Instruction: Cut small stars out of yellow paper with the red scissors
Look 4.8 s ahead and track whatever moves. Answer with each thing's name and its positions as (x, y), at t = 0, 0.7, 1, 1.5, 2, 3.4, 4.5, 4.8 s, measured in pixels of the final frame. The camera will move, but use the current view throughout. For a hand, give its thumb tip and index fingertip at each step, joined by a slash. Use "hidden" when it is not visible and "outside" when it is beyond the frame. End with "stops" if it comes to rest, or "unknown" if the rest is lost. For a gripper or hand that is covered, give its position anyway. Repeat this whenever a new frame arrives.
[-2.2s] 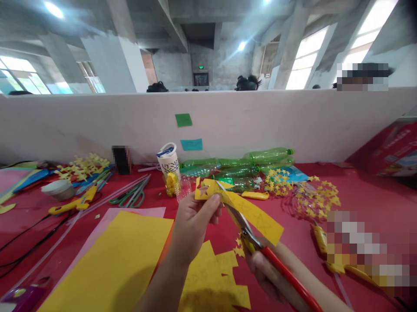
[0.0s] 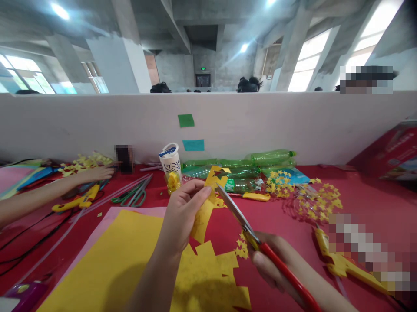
yellow paper strip with star cutouts: (207, 204) (208, 204) (207, 204) (207, 204) (207, 204) (203, 206) (208, 191) (210, 189)
left hand: (212, 188)/(212, 189) (211, 190)/(212, 194) (210, 190)/(211, 192) (209, 190)/(210, 192) (209, 191)/(211, 192) (210, 192)/(211, 196) (211, 192)/(210, 203) (211, 193)/(208, 204)
right hand: (250, 252)/(263, 265) (251, 256)/(264, 268) (251, 255)/(265, 268) (251, 254)/(265, 266) (251, 258)/(266, 268) (257, 253)/(270, 266) (252, 254)/(264, 274) (254, 251)/(265, 270)

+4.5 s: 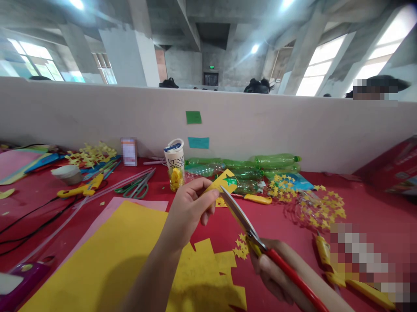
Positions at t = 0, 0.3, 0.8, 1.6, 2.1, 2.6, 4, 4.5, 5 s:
yellow paper strip with star cutouts: (215, 188) (217, 186) (217, 188) (217, 206) (227, 209) (228, 211) (215, 201) (199, 188) (197, 186)
left hand: (218, 189)/(216, 200) (217, 191)/(215, 201) (214, 192)/(211, 202) (220, 191)/(223, 198) (225, 195)/(229, 201) (226, 195)/(228, 202) (237, 213)/(227, 229) (214, 186)/(211, 213) (214, 190)/(207, 214)

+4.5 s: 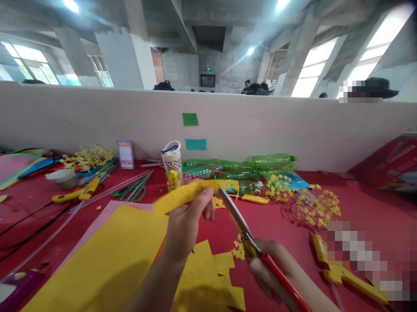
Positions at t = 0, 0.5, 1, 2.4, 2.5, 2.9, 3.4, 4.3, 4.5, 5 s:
yellow paper strip with star cutouts: (194, 190) (192, 187) (192, 186) (199, 202) (199, 202) (199, 201) (198, 201) (190, 181) stops
left hand: (209, 188)/(206, 215) (209, 191)/(203, 216) (209, 191)/(202, 217) (217, 192)/(216, 217) (217, 192)/(216, 216) (218, 193)/(217, 218) (214, 193)/(213, 218) (210, 194)/(205, 214) (211, 196)/(207, 216) (214, 195)/(209, 215)
right hand: (246, 255)/(258, 273) (249, 270)/(264, 283) (244, 261)/(263, 280) (255, 263)/(260, 276) (256, 263)/(262, 276) (257, 251)/(264, 273) (252, 252)/(263, 272) (253, 266)/(263, 281) (255, 265)/(265, 279) (254, 256)/(268, 276)

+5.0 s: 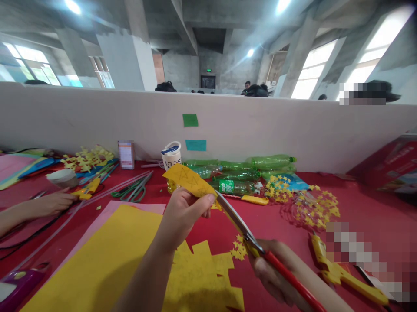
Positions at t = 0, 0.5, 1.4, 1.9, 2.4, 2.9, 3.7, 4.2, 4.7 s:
yellow paper strip with star cutouts: (193, 182) (209, 171) (215, 173) (216, 175) (213, 175) (204, 176) (203, 177) (220, 170) (223, 176)
left hand: (213, 195)/(208, 215) (209, 191)/(208, 202) (208, 194)/(207, 205) (208, 198)/(204, 208) (208, 196)/(203, 208) (214, 196)/(218, 205) (216, 196)/(217, 208) (209, 191)/(210, 197) (207, 194)/(209, 201)
right hand: (253, 255)/(266, 275) (246, 256)/(263, 276) (252, 258)/(265, 276) (250, 260)/(264, 277) (249, 264)/(267, 278) (251, 266)/(265, 282) (250, 253)/(263, 274) (246, 256)/(264, 276) (246, 262)/(265, 279)

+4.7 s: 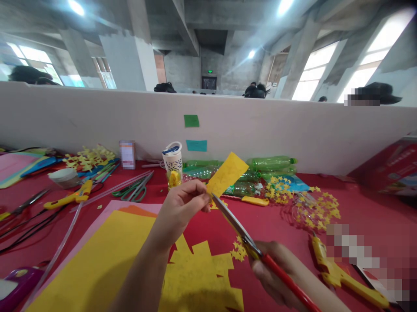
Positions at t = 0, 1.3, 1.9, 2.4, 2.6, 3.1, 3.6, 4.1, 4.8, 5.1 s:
red-handled scissors: (257, 252) (258, 253) (257, 253) (257, 253) (258, 253) (259, 253) (258, 254) (260, 252) (304, 218) (315, 216)
yellow paper strip with star cutouts: (224, 177) (239, 197) (238, 198) (233, 186) (229, 178) (230, 176) (226, 177) (224, 186) (273, 212) (282, 229)
left hand: (207, 195)/(210, 201) (209, 197)/(210, 205) (209, 197)/(209, 206) (207, 195)/(209, 207) (210, 194)/(210, 209) (214, 196)/(214, 208) (214, 194)/(210, 210) (214, 194)/(214, 210) (266, 236)/(264, 249) (264, 230)/(263, 242)
right hand: (246, 262)/(265, 280) (246, 264)/(265, 282) (244, 265)/(265, 282) (249, 263)/(265, 282) (253, 267)/(265, 283) (252, 266)/(263, 281) (247, 259)/(261, 281) (249, 256)/(261, 278) (275, 215)/(284, 225) (283, 212)/(289, 215)

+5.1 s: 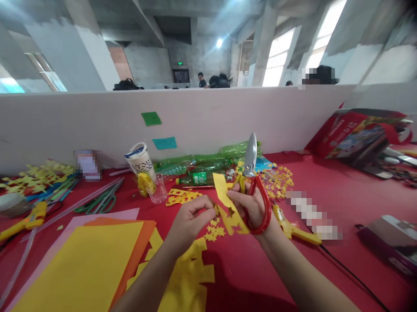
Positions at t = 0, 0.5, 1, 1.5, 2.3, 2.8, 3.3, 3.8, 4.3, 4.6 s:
red-handled scissors: (252, 189) (252, 185) (245, 188) (236, 197) (208, 229) stops
yellow paper strip with star cutouts: (229, 205) (226, 203) (219, 206) (199, 193) (166, 188) (165, 191) (164, 193) (163, 193) (163, 187) (168, 187)
left hand: (214, 210)/(212, 221) (209, 221)/(203, 226) (211, 199)/(213, 208) (199, 196)/(203, 203) (162, 190)/(164, 198) (161, 192)/(158, 204) (160, 193)/(159, 204) (159, 193)/(160, 204) (163, 191)/(168, 199) (168, 190)/(171, 200)
right hand: (228, 191)/(235, 193) (229, 189)/(236, 191) (223, 196)/(229, 198) (217, 202)/(227, 213) (196, 241)/(211, 250) (196, 237)/(215, 249) (193, 241)/(216, 253) (193, 243)/(215, 251) (195, 237)/(215, 247) (195, 237)/(212, 252)

